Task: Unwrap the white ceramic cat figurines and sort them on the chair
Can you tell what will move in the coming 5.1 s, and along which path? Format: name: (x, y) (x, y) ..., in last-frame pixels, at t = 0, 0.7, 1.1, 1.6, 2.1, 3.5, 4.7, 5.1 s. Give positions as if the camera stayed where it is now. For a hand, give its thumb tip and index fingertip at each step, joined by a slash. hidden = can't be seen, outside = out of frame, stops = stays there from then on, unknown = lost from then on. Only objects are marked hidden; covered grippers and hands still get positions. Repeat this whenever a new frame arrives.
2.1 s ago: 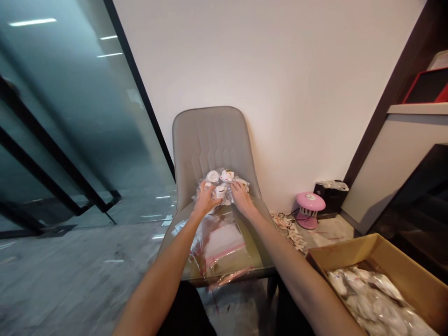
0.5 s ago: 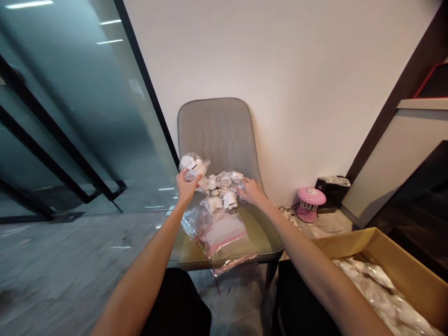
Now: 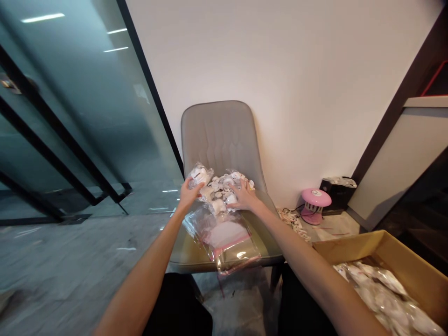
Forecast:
bunch of bagged white cat figurines: (200, 176) (208, 184) stops
left hand: (203, 183)/(197, 178) (208, 189)/(206, 187) (214, 190)/(207, 185) stops
right hand: (228, 208)/(229, 185) (226, 206)/(231, 190) (227, 205)/(230, 192) (226, 205)/(231, 192) (227, 201)/(231, 193) (227, 217)/(229, 195) (228, 215)/(227, 191) (229, 215)/(227, 192)

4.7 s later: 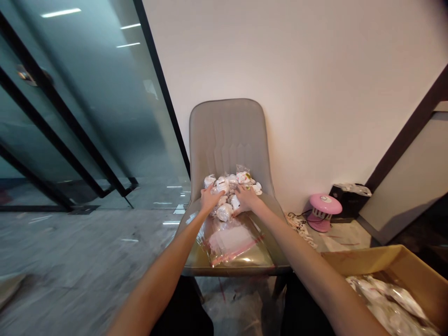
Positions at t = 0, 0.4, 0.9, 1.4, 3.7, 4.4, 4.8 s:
bunch of bagged white cat figurines: (217, 185) (217, 185) (217, 185) (216, 184) (207, 176) (266, 185) outside
bunch of bagged white cat figurines: (243, 185) (243, 185) (243, 184) (243, 185) (243, 179) (324, 182) outside
left hand: (223, 191)/(213, 185) (223, 191)/(214, 185) (222, 190)/(213, 185) (222, 190)/(214, 186) (207, 176)/(205, 175) (267, 184)/(262, 175) outside
right hand: (233, 217)/(233, 192) (234, 217)/(233, 193) (233, 215)/(235, 195) (235, 214)/(235, 195) (240, 199)/(244, 179) (310, 209)/(326, 180) outside

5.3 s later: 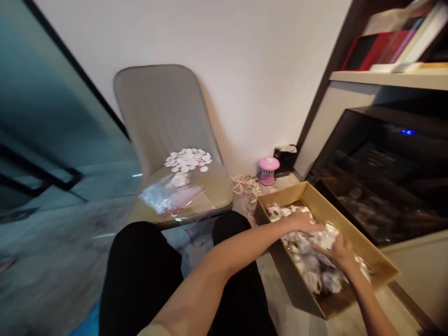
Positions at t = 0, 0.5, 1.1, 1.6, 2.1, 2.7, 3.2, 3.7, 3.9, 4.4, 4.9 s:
single bagged white cat figurine: (181, 179) (178, 182) (185, 172) (306, 193) hidden hidden hidden hidden hidden hidden hidden
left hand: (331, 234)/(312, 220) (189, 184)/(179, 175) (178, 181)/(173, 172) (186, 189)/(189, 183) unknown
right hand: (315, 241)/(331, 232) (231, 181)/(232, 178) (176, 177)/(178, 165) (291, 192)/(310, 183) (225, 190)/(229, 180) (178, 198)/(178, 188) (187, 198)/(187, 188) (181, 200)/(181, 187) (181, 199)/(183, 187) (181, 200)/(183, 187) (184, 184)/(189, 178)

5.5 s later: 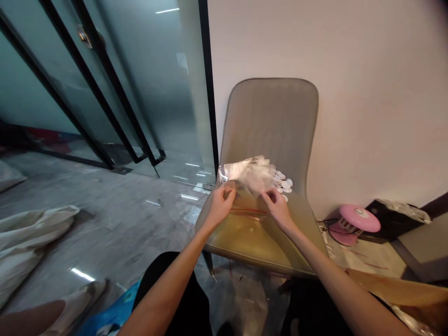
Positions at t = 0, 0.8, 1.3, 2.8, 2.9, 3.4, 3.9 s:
stack of clear plastic bags with pink strips: (247, 184) (246, 188) (247, 187) (253, 217) stops
left hand: (234, 190)/(235, 194) (236, 193)/(236, 190) (236, 190)/(234, 193) (243, 216)/(234, 211) (242, 216)/(233, 214) (246, 197)/(243, 184) (249, 194)/(244, 189)
right hand: (262, 193)/(263, 197) (259, 193)/(262, 196) (261, 192)/(263, 196) (274, 212)/(275, 211) (276, 212)/(275, 212) (257, 246)/(260, 250) (264, 246)/(267, 242)

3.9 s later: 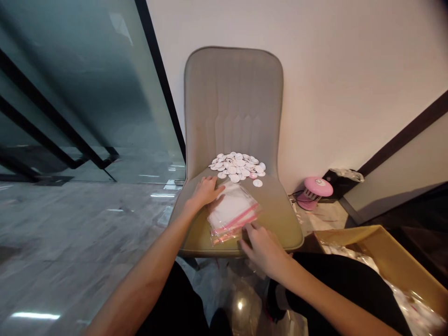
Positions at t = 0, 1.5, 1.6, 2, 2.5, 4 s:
stack of clear plastic bags with pink strips: (232, 212) (213, 210) (215, 210) (214, 210) (216, 211) (215, 214)
right hand: (244, 239)/(246, 233) (235, 204)/(237, 200) (236, 204)/(237, 201) (237, 203)/(237, 204) (237, 204)/(235, 206) (229, 230)/(230, 205)

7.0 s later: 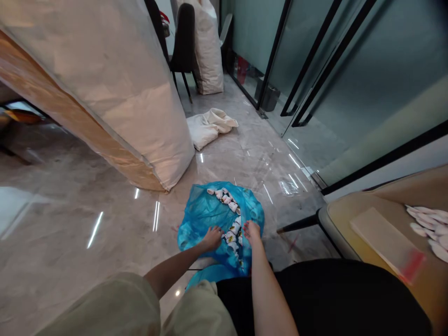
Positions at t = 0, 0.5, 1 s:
left hand: (220, 239)/(224, 235) (238, 260)/(238, 251) (235, 258)/(237, 247)
right hand: (248, 220)/(247, 221) (263, 230)/(260, 231) (264, 235)/(261, 236)

